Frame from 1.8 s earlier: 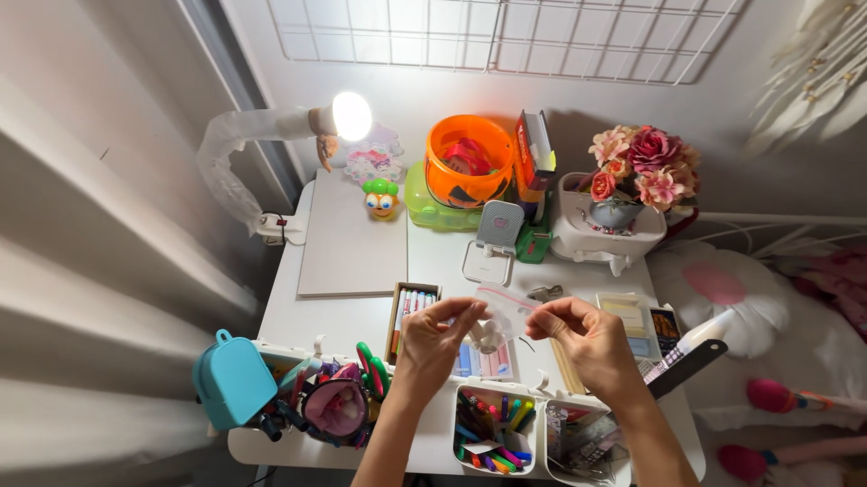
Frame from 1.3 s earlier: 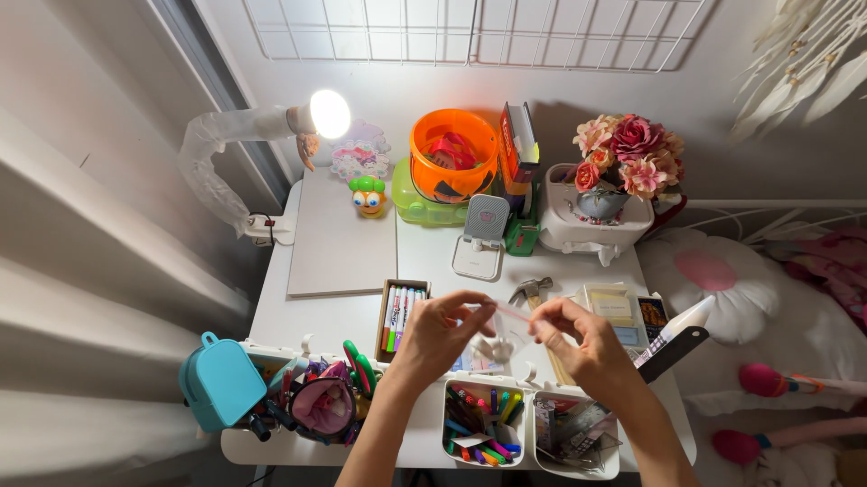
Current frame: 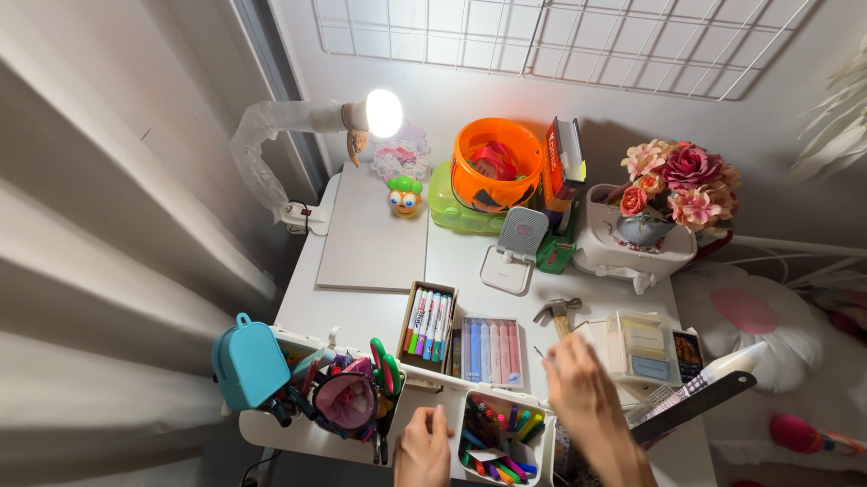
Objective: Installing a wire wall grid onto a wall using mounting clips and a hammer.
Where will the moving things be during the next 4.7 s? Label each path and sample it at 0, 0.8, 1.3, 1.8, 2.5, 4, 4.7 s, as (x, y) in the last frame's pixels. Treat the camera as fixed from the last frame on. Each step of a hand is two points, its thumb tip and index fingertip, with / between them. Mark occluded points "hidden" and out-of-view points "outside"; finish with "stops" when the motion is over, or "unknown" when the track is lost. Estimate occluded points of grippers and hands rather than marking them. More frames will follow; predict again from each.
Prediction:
white organizer rail with stationery bins: (440, 403) (448, 410) hidden hidden (530, 25) (525, 42) (539, 36)
left hand: (444, 408)/(448, 421) (446, 385)/(455, 383) unknown
right hand: (548, 368)/(552, 360) (498, 414)/(499, 399) unknown

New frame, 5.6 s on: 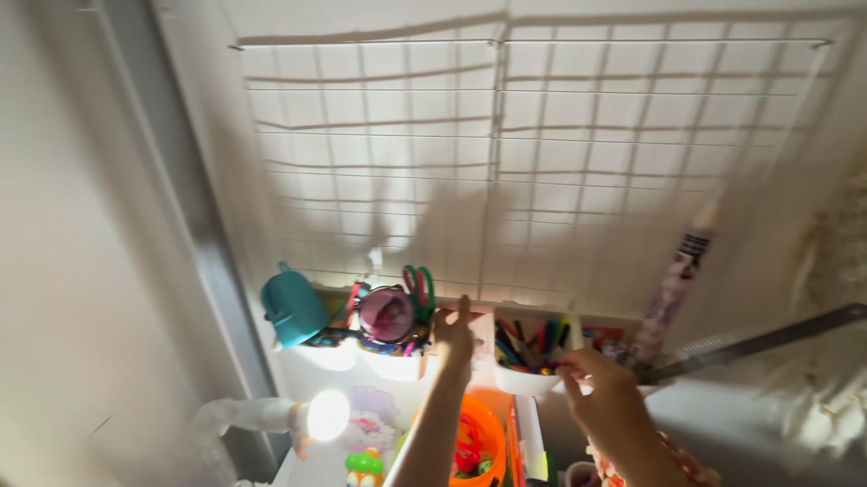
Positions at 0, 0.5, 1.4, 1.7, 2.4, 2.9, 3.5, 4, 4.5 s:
small clear bag of mounting hardware: hidden hidden hidden hidden hidden hidden (544, 437) outside outside
left hand: (463, 295)/(457, 306) (463, 298)/(456, 309) (469, 295)/(461, 303) (468, 296)/(460, 308) (472, 306)/(460, 316) (473, 327)/(466, 329) (515, 389)/(537, 377) outside/(525, 447) outside
right hand: (561, 371)/(565, 360) (538, 388)/(539, 370) (670, 386)/(672, 382) (667, 363)/(649, 370) (675, 377)/(658, 379) (686, 393)/(676, 388) (644, 455)/(632, 444) outside outside

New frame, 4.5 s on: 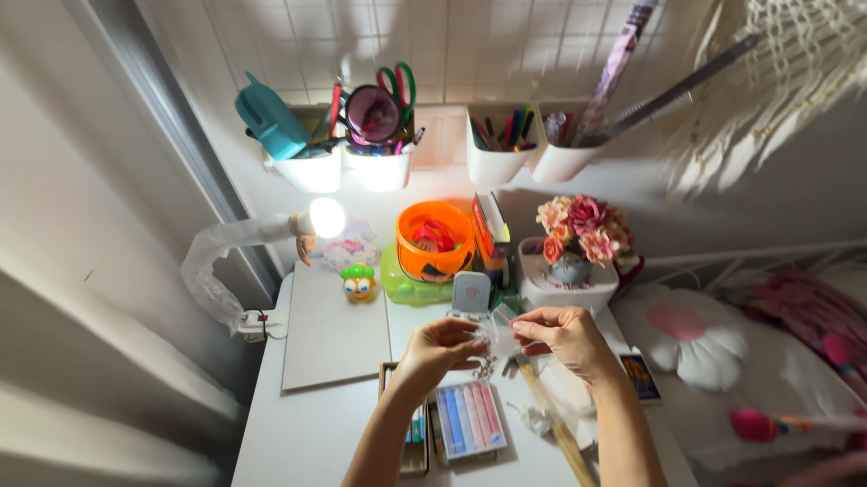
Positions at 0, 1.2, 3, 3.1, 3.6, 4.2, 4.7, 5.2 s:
small clear bag of mounting hardware: (493, 346) (518, 397) hidden (480, 345) (503, 388) (512, 392) (521, 383) (521, 373)
left hand: (479, 343)/(478, 329) (501, 377)/(502, 376) (467, 362)/(451, 355) (459, 353)/(456, 349) (487, 366)/(482, 357) (502, 385)/(496, 387) (514, 377)/(509, 382) (517, 371)/(509, 373)
right hand: (520, 324)/(514, 325) (523, 372)/(526, 370) (491, 362)/(503, 358) (496, 350)/(504, 349) (522, 383)/(518, 379) (523, 392)/(516, 383) (532, 383)/(523, 376) (530, 373)/(526, 371)

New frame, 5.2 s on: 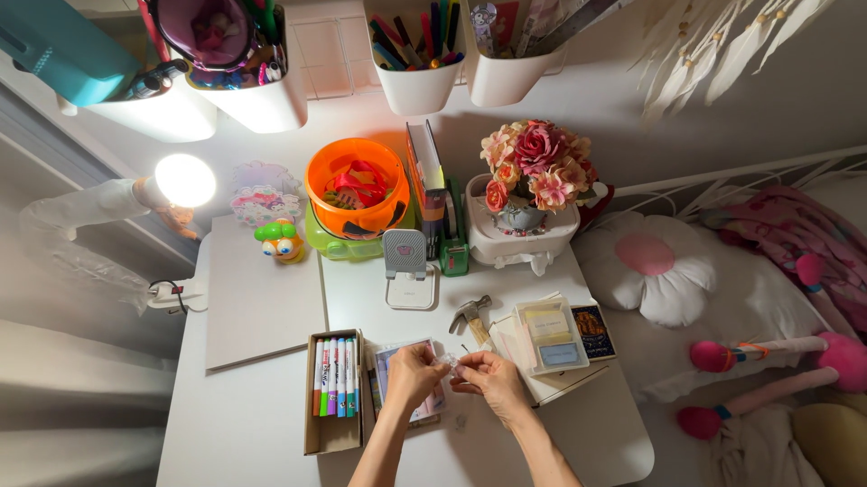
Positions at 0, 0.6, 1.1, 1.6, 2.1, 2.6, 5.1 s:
small clear bag of mounting hardware: (450, 368) (452, 366) (452, 360) (452, 354) (443, 352) (445, 350) hidden
left hand: (446, 366)/(438, 367) (439, 358)/(443, 360) (442, 350)/(431, 348) (445, 341)/(438, 330) (441, 373)/(442, 369) (434, 369)/(436, 365) outside
right hand: (460, 367)/(458, 363) (465, 360)/(463, 371) (468, 359)/(463, 372) (465, 355)/(477, 378) (460, 379)/(462, 376) (456, 373)/(460, 370) unknown

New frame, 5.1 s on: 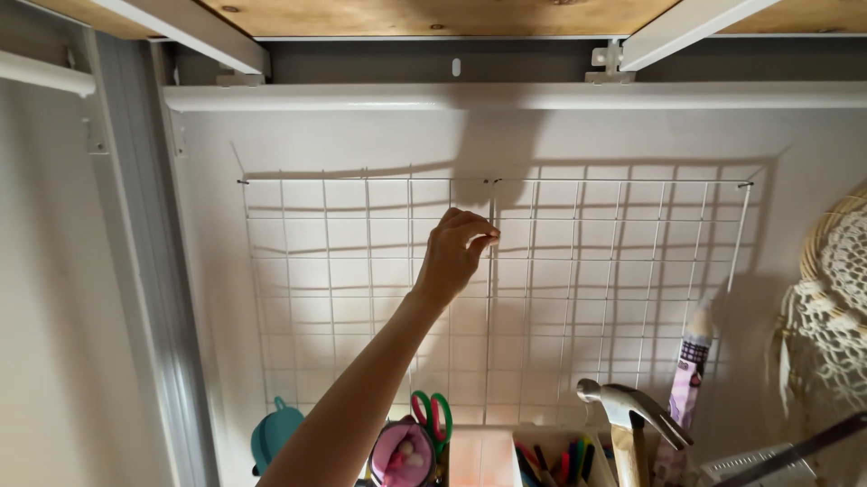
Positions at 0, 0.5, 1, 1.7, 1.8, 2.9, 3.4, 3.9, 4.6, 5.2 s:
claw hammer with wooden handle: hidden hidden (593, 392) (559, 320) (564, 325) (542, 314) (552, 241) (544, 236) (536, 226) (534, 217)
small mounting clip with nail: (494, 239) (492, 235) (498, 235) (510, 235) (511, 242) (506, 241) (507, 239) (508, 235) (514, 231) (512, 227)

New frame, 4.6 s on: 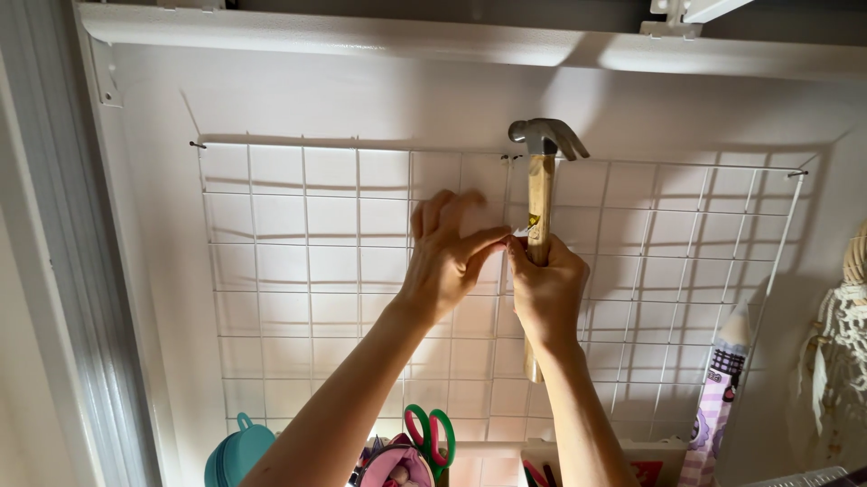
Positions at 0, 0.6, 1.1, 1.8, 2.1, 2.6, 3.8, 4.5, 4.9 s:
claw hammer with wooden handle: (538, 227) (536, 218) (535, 223) (562, 258) (582, 283) (596, 292) (548, 294) (539, 283) (551, 300)
small mounting clip with nail: (515, 234) (512, 230) (504, 237) (517, 261) (519, 283) (529, 296) (509, 280) (514, 272) (508, 276)
left hand: (494, 246)/(507, 231) (501, 237)/(508, 229) (495, 246)/(493, 246) (499, 259)/(492, 256) (507, 281)/(489, 270) (498, 277)/(479, 233) (503, 279)/(481, 219) (509, 271)/(490, 216) (511, 270)/(500, 248)
right hand: (508, 239)/(512, 260) (506, 232)/(515, 254) (506, 234)/(508, 248) (524, 259)/(524, 260) (535, 278)/(532, 278) (542, 292)/(542, 294) (513, 292)/(515, 294) (520, 283)/(528, 297) (529, 305)/(533, 303)

